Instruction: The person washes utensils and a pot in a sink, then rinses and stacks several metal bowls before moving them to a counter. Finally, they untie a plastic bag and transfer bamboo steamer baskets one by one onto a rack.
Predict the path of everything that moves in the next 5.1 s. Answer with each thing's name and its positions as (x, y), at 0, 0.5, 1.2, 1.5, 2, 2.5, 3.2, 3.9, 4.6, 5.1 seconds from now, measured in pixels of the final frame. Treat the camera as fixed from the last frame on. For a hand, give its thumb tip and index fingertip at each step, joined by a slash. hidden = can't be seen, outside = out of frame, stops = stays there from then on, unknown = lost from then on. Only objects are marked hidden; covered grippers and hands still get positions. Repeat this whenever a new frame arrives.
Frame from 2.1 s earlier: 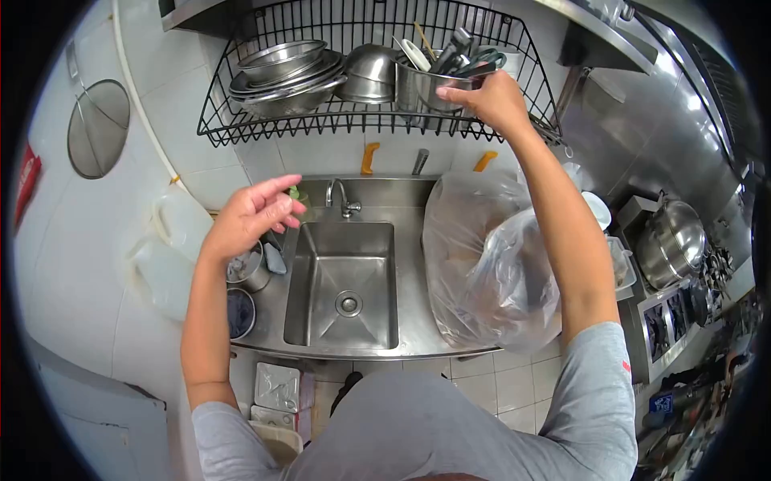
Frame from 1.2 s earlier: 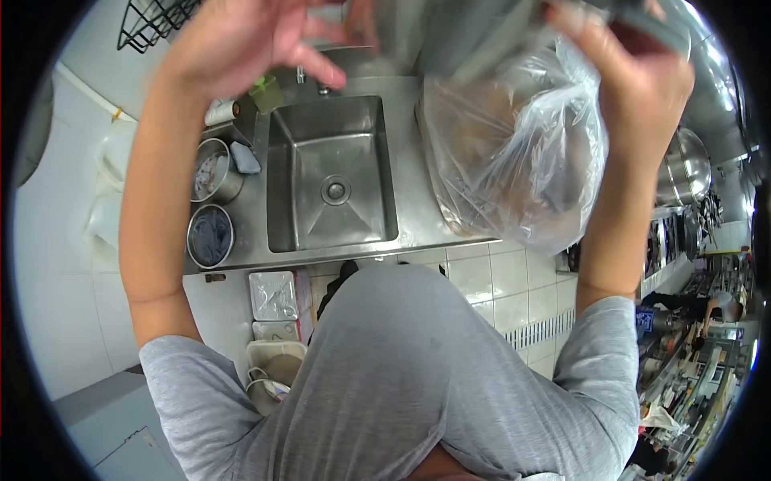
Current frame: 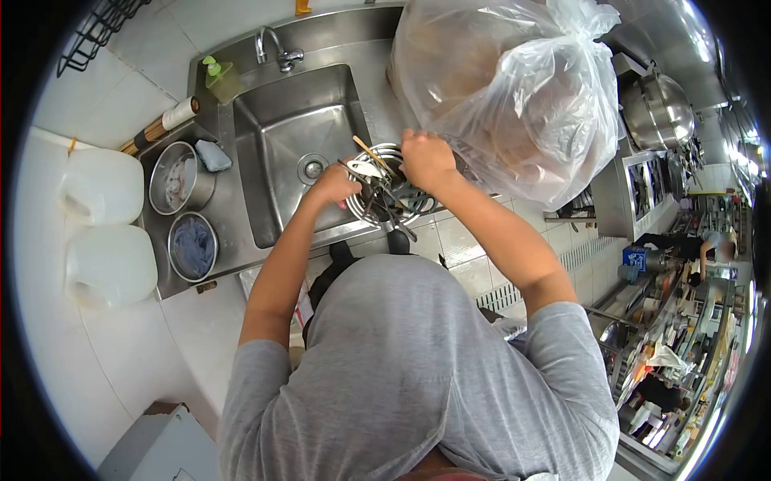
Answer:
steel utensil pot: (385, 185) (390, 185) (394, 167) (395, 162) (389, 143) (301, 188) (341, 197) (265, 238) (256, 249) (264, 256)
small steel pot: hidden hidden hidden hidden hidden (401, 159) (373, 81) (364, 48) stops
wider steel pot: (388, 188) (389, 188) (397, 171) (399, 165) (405, 166) (405, 166) (405, 166) (405, 166) (296, 129) (254, 157)
green-handled scissors: (426, 188) (428, 197) (412, 193) (422, 202) (412, 184) (321, 222) (362, 226) (291, 262) (287, 274) (297, 278)
wooden stick: (371, 154) (384, 140) (392, 122) (391, 138) (366, 105) (273, 166) (321, 173) (230, 224) (215, 243) (227, 257)
white-handled utensil: (364, 170) (377, 157) (384, 138) (383, 147) (362, 119) (274, 180) (317, 190) (239, 241) (229, 259) (235, 274)
left hand: (362, 187)/(361, 163) (361, 182)/(359, 168) (366, 169)/(356, 139) (371, 163)/(356, 142) (356, 146)/(358, 147) (273, 204)/(281, 198) (314, 210)/(318, 212) (245, 260)/(251, 252) (239, 277)/(244, 272) (248, 285)/(251, 282)
right hand: (411, 159)/(414, 143) (412, 157)/(411, 155) (425, 153)/(419, 134) (426, 147)/(422, 134) (417, 118)/(419, 114) (393, 208)/(410, 202) (351, 102)/(371, 105) (342, 187)/(356, 151) (295, 165)/(290, 163) (298, 45)/(298, 56)

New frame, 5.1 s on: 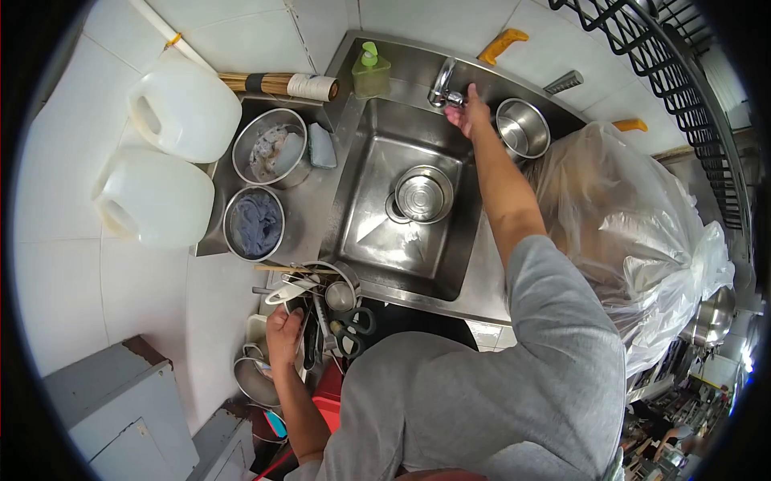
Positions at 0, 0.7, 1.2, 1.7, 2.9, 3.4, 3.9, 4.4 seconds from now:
steel utensil pot: (328, 291) (339, 258) (356, 219) (352, 228) (363, 217) (359, 225) (353, 230) (363, 234)
green-handled scissors: (349, 329) (368, 299) (376, 255) (439, 204) hidden hidden hidden hidden
steel tongs: hidden hidden (346, 251) (346, 256) (352, 243) (416, 171) (385, 195) hidden
wooden stick: (290, 269) (313, 231) (341, 187) (337, 198) (348, 184) (341, 191) (336, 196) (362, 180)
white-handled utensil: (290, 291) (308, 253) (331, 207) (328, 214) (339, 201) (333, 210) (328, 217) (347, 200)
left hand: (298, 308)/(303, 307) (307, 277)/(313, 272) (327, 232)/(334, 233) (327, 240)/(334, 236) (343, 227)/(347, 227) (336, 236)/(336, 239) (329, 242)/(334, 242) (340, 238)/(345, 239)
right hand: (463, 89)/(456, 99) (428, 195)/(429, 195) (378, 265)/(382, 236) (454, 207)/(457, 198) (355, 260)/(360, 243) (452, 192)/(465, 204) (389, 189)/(398, 182) (346, 228)/(347, 220)

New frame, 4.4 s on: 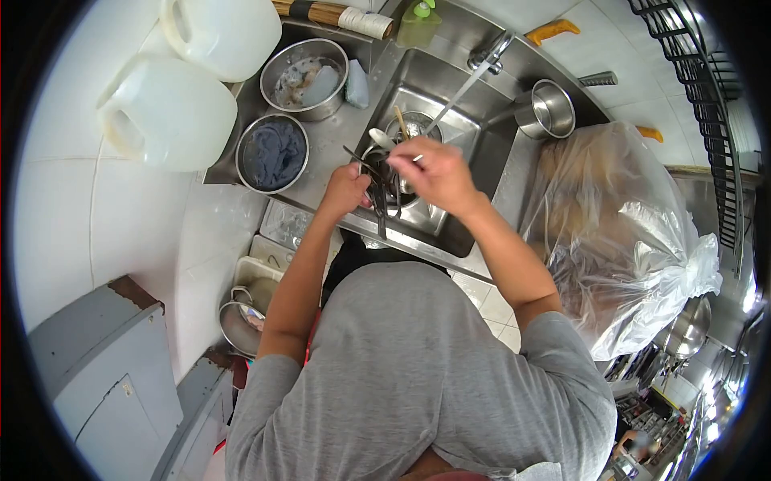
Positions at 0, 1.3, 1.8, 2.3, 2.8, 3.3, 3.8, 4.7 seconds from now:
steel utensil pot: (393, 177) (403, 178) (397, 171) (397, 169) (395, 166) (364, 164) (373, 164) (415, 167)
dark-handled utensil: (377, 192) (382, 197) (376, 194) (377, 193) (381, 190) (490, 186) (435, 130) hidden
long steel spoon: (382, 216) (385, 226) (379, 220) (380, 220) (366, 217) (351, 213) (359, 208) (398, 208)
wooden stick: (401, 123) (405, 130) (429, 164) (436, 168) (436, 162) (403, 152) (413, 152) (459, 177)
white-handled utensil: (382, 139) (387, 151) (373, 150) (375, 148) (377, 143) (342, 141) (353, 140) (398, 141)
left hand: (369, 178)/(373, 179) (374, 179)/(382, 175) (367, 176)/(374, 172) (368, 174)/(376, 172) (365, 174)/(372, 172) (336, 174)/(343, 170) (345, 172)/(351, 171) (392, 173)/(394, 151)
right hand: (397, 162)/(398, 154) (392, 144)/(399, 133) (440, 164)/(442, 159) (435, 181)/(450, 149) (383, 209)/(391, 205) (513, 192)/(513, 188) (442, 116)/(440, 117) (445, 159)/(458, 164)

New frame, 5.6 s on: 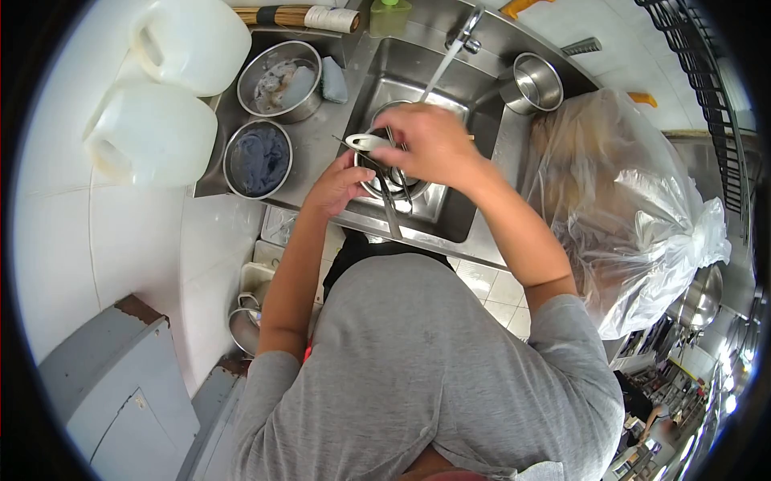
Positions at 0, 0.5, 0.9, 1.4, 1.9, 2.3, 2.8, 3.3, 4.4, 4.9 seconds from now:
steel utensil pot: (389, 168) (383, 162) (380, 155) (362, 145) (350, 143) (312, 142) (312, 146) (359, 122) (409, 107) (411, 94)
wider steel pot: (402, 123) (402, 123) (402, 123) (402, 123) (402, 123) (402, 123) (402, 123) (402, 123) (410, 146) (421, 166)
green-handled scissors: (405, 145) (405, 145) (405, 145) (405, 145) (405, 145) (405, 145) (405, 145) (405, 145) (406, 157) (407, 176)
long steel spoon: (389, 208) (387, 202) (384, 202) (373, 190) (399, 189) (449, 120) (413, 116) hidden hidden hidden
wooden stick: hidden hidden (427, 117) (390, 105) (365, 102) (327, 90) (322, 98) (381, 82) (435, 78) (439, 67)
white-handled utensil: (369, 143) (376, 133) (397, 152) (382, 151) (373, 146) (335, 147) (333, 152) (378, 132) (427, 115) (428, 103)
left hand: (369, 174)/(374, 150) (365, 172)/(371, 148) (360, 172)/(366, 150) (341, 165)/(347, 146) (324, 165)/(331, 150) (295, 169)/(306, 144) (294, 173)/(304, 150) (338, 143)/(347, 129) (391, 118)/(393, 112) (392, 105)/(392, 98)
right hand: (387, 149)/(386, 127) (375, 144)/(365, 129) (398, 162)/(388, 145) (382, 216)/(371, 201) (454, 208)/(448, 199) (482, 129)/(475, 132) (435, 110)/(433, 106) (444, 64)/(432, 65) (424, 137)/(422, 138) (446, 184)/(448, 181)

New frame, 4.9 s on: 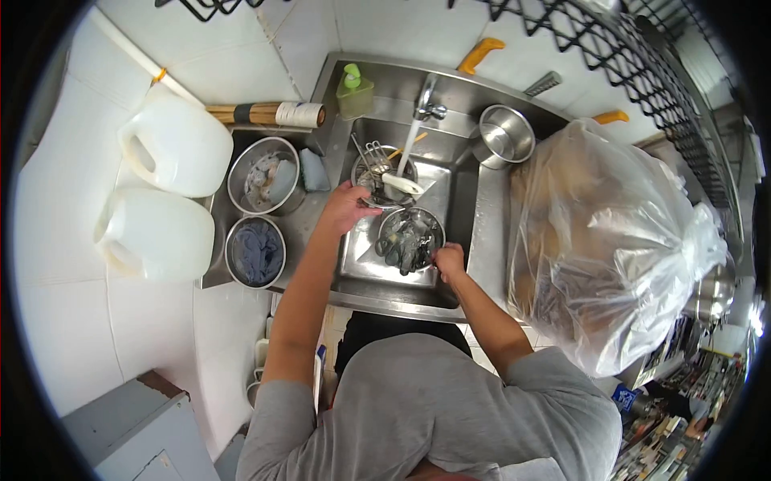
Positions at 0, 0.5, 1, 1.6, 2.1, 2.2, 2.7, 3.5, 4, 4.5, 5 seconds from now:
steel utensil pot: (384, 178) (390, 174) (393, 179) (384, 192) (385, 191) (387, 189) (386, 181) (435, 342) (575, 388) (634, 353) (659, 349)
wider steel pot: (410, 238) (439, 269) (482, 299) (492, 360) (496, 388) (496, 392) (493, 417) (546, 446) (633, 399) (700, 298) (684, 227)
green-handled scissors: (398, 250) (416, 273) (460, 297) (486, 358) (491, 388) (492, 392) (508, 410) (527, 431) (618, 390) (699, 295) (685, 231)
wooden stick: (406, 146) (414, 147) (420, 151) (416, 164) (415, 162) (416, 161) (418, 154) (469, 314) (590, 376) (643, 336) (662, 329)
white-handled utensil: (401, 184) (404, 181) (408, 186) (404, 199) (402, 197) (402, 197) (403, 189) (440, 346) (570, 400) (630, 364) (658, 356)
left hand: (368, 192)/(367, 184) (370, 183)/(376, 181) (374, 186)/(379, 186) (369, 198)/(373, 198) (368, 199)/(372, 197) (368, 198)/(372, 196) (367, 189)/(372, 189) (411, 359)/(416, 353) (569, 397)/(572, 382) (632, 363)/(633, 347) (661, 363)/(659, 351)
right hand: (435, 252)/(437, 249) (460, 296)/(463, 296) (489, 329)/(495, 332) (491, 392)/(497, 393) (490, 418)/(491, 419) (489, 421)/(489, 422) (483, 444)/(482, 443) (532, 461)/(533, 461) (623, 418)/(625, 418) (700, 312)/(699, 309) (685, 235)/(683, 234)

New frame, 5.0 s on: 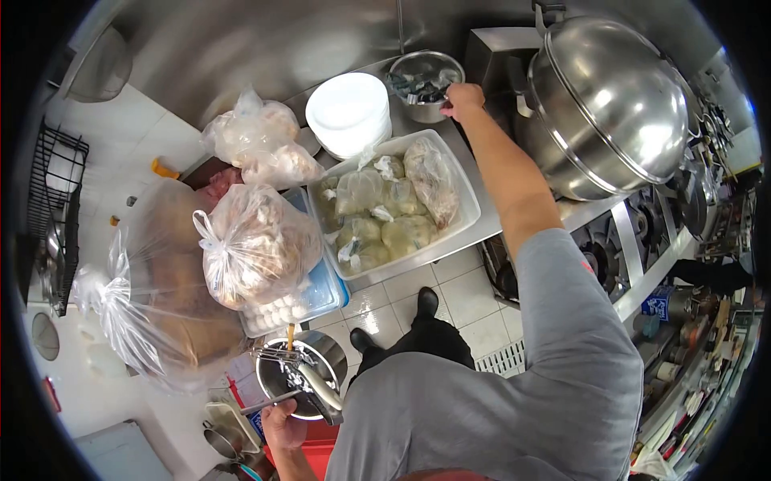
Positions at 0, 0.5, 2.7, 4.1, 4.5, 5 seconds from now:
steel utensil pot: (301, 375) (328, 356) hidden hidden hidden hidden
wooden stick: (290, 339) (332, 318) hidden hidden hidden hidden
white-handled utensil: (319, 386) (349, 372) hidden hidden hidden hidden
left hand: (294, 404)/(286, 380) (315, 386)/(310, 354) (550, 446)/(541, 441) (311, 477)/(302, 470) (209, 465)/(205, 456) (162, 411)/(162, 401)
right hand: (448, 89)/(446, 90) (459, 147)/(452, 153) (666, 415)/(665, 415) (280, 414)/(284, 407) (99, 408)/(104, 404) (45, 269)/(50, 270)

